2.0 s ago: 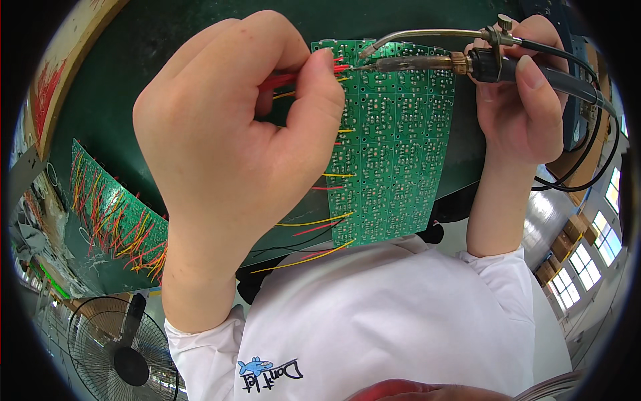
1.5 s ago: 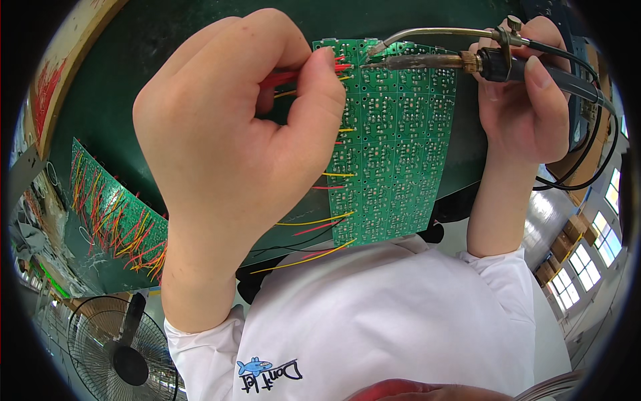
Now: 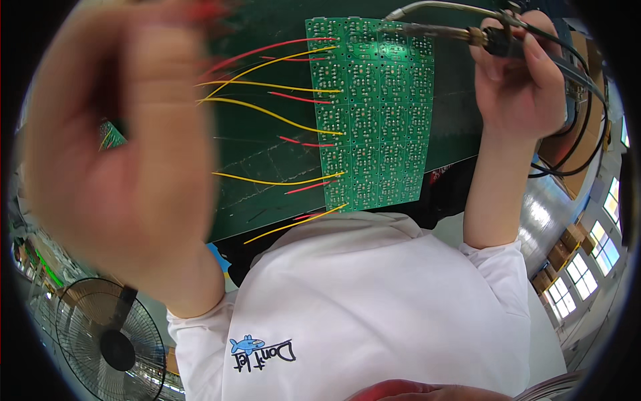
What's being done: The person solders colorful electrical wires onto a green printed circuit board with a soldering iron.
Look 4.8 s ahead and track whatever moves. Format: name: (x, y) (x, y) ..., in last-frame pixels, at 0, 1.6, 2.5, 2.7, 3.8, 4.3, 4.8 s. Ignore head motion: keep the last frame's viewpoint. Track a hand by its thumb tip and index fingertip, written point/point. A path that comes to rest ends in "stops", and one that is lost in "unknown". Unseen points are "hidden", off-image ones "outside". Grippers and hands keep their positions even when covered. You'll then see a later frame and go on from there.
soldering iron with solder feed tube: (498, 41) (455, 84) (467, 79) (474, 73) (454, 122) (467, 116) (448, 118)
bunch of red wires: (198, 14) (285, 99) (269, 94) (155, 71) (294, 150) (296, 148) (291, 151)
left hand: outside/(139, 11) (305, 71)/(287, 89) (284, 60)/(271, 71) (120, 55)/(122, 62) (312, 121)/(301, 137) (311, 120)/(302, 134) (306, 120)/(298, 135)
right hand: (535, 52)/(517, 27) (490, 100)/(482, 68) (507, 92)/(493, 64) (515, 88)/(497, 60) (489, 146)/(484, 107) (509, 132)/(494, 104) (487, 133)/(478, 103)

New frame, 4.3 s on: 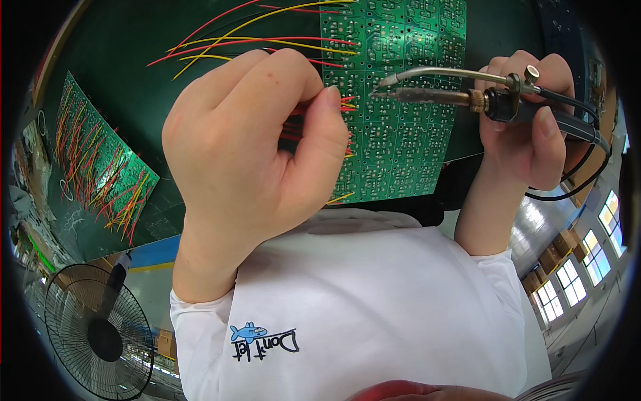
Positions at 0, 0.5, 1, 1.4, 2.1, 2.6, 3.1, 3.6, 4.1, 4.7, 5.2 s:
soldering iron with solder feed tube: (500, 104) (481, 103) (484, 104) (507, 98) (484, 141) (472, 148) (458, 150) (472, 151) (472, 151) (483, 143) (469, 131)
bunch of red wires: (294, 120) (288, 125) (285, 126) (286, 120) (286, 172) (281, 170) (277, 167) (301, 169) (296, 168) (289, 166) (234, 168)
left hand: (315, 87)/(303, 104) (309, 87)/(297, 104) (304, 89)/(295, 102) (315, 84)/(302, 99) (303, 139)/(283, 156) (301, 132)/(285, 151) (295, 127)/(280, 148) (320, 129)/(308, 151) unknown
right hand: (546, 130)/(531, 95) (525, 126)/(515, 92) (533, 125)/(520, 91) (551, 121)/(536, 91) (520, 147)/(514, 124) (509, 161)/(507, 131) (496, 172)/(496, 130) (509, 172)/(508, 135) (509, 172)/(508, 135) (526, 166)/(517, 135) (514, 150)/(503, 126)

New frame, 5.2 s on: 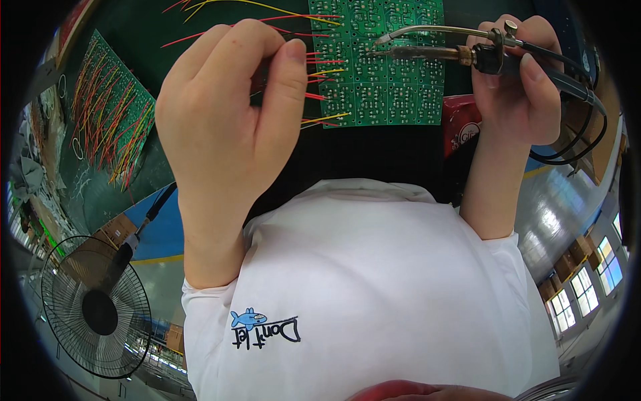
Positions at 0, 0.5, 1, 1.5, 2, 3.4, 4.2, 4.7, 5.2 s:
soldering iron with solder feed tube: (488, 58) (475, 80) (445, 100) (439, 99) (434, 98) (419, 95) (402, 102) (399, 100) (415, 101)
bunch of red wires: (260, 80) (253, 152) (258, 141) (256, 141) (250, 144) (241, 139) stops
left hand: (292, 45)/(274, 58) (260, 101)/(250, 116) (282, 100)/(270, 116) (276, 106)/(267, 122) (268, 107)/(258, 125) (261, 103)/(253, 120) (260, 103)/(248, 118) stops
right hand: (532, 74)/(517, 51) (517, 76)/(501, 54) (486, 110)/(475, 82) (481, 109)/(469, 77) (481, 116)/(465, 82) (467, 113)/(450, 76) (447, 119)/(435, 82) (443, 117)/(434, 82) (462, 118)/(444, 81)

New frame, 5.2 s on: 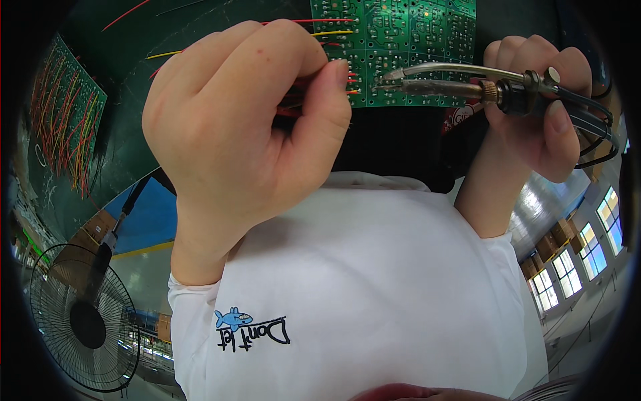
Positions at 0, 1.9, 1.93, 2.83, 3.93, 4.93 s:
soldering iron with solder feed tube: (514, 96) (496, 94) (496, 94) (486, 96) (496, 93) (515, 82)
green printed circuit board: (394, 16) (394, 16) (394, 16) (394, 16) (394, 16) (345, 35)
bunch of red wires: (287, 106) (262, 135) (262, 135) (274, 131) (258, 131) (151, 105)
left hand: (324, 56)/(300, 77) (307, 71)/(280, 93) (306, 72)/(279, 94) (313, 70)/(280, 93) (292, 75)/(268, 90) (188, 59)/(178, 56)
right hand: (557, 127)/(546, 88) (547, 129)/(536, 92) (547, 128)/(536, 92) (537, 137)/(523, 87) (547, 133)/(533, 91) (562, 110)/(551, 88)

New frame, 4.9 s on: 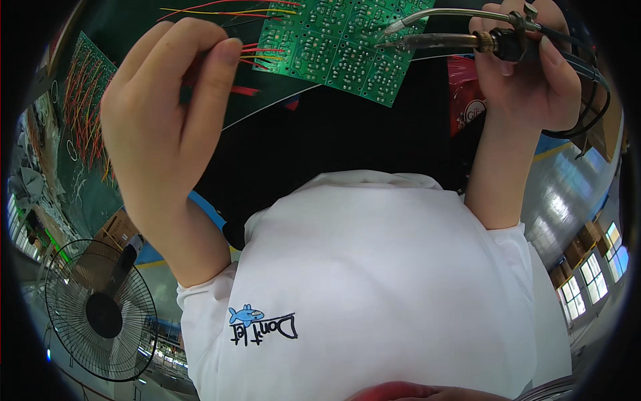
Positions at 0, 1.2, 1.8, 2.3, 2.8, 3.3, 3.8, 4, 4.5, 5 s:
soldering iron with solder feed tube: (508, 44) (471, 70) (459, 67) (447, 62) (482, 59) (448, 69) (444, 66) (448, 67) (462, 66) (490, 52)
green printed circuit board: (356, 20) (333, 10) stops
bunch of red wires: (192, 80) (250, 73) (250, 71) (250, 75) (252, 75) (246, 79) (250, 81) (253, 80) stops
left hand: (226, 43)/(217, 42) (293, 39)/(270, 43) (294, 37)/(270, 38) (289, 41)/(272, 41) (293, 41)/(276, 41) (284, 47)/(268, 48) (290, 46)/(271, 48) (293, 44)/(274, 46) (293, 44)/(274, 46) (296, 46)/(283, 44)
right hand: (553, 58)/(540, 43) (520, 87)/(504, 58) (509, 83)/(497, 55) (496, 79)/(482, 49) (533, 79)/(518, 51) (500, 86)/(487, 54) (492, 88)/(482, 54) (498, 89)/(484, 52) (512, 94)/(492, 53) (540, 78)/(522, 49)

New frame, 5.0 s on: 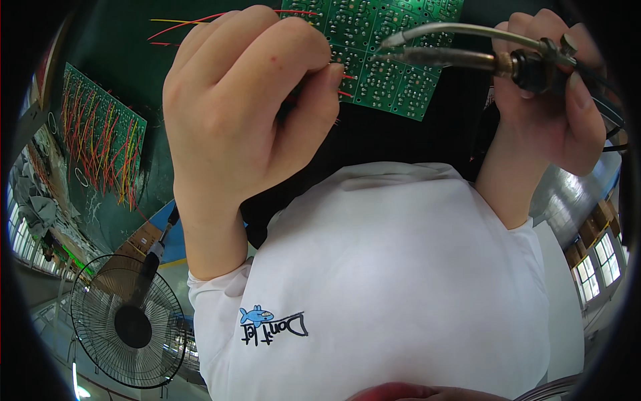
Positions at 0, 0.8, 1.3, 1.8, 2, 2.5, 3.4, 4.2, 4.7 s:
soldering iron with solder feed tube: (531, 70) (501, 83) (516, 78) (538, 58) (541, 58) (539, 58) (503, 28) (524, 34) (506, 27)
green printed circuit board: (374, 25) (374, 25) (374, 25) (356, 2) stops
bunch of red wires: (289, 100) (282, 101) (278, 101) (328, 117) (322, 122) (157, 133) hidden (308, 31) (305, 36)
left hand: (329, 57)/(316, 58) (318, 56)/(303, 62) (317, 58)/(297, 64) (339, 78)/(328, 81) (332, 78)/(319, 79) (54, 68)/(81, 71) unknown
right hand: (576, 104)/(563, 73) (550, 114)/(538, 76) (565, 109)/(553, 78) (579, 88)/(572, 63) (581, 89)/(576, 65) (580, 90)/(573, 65) (550, 58)/(529, 10) (562, 61)/(549, 22) (551, 56)/(533, 16)

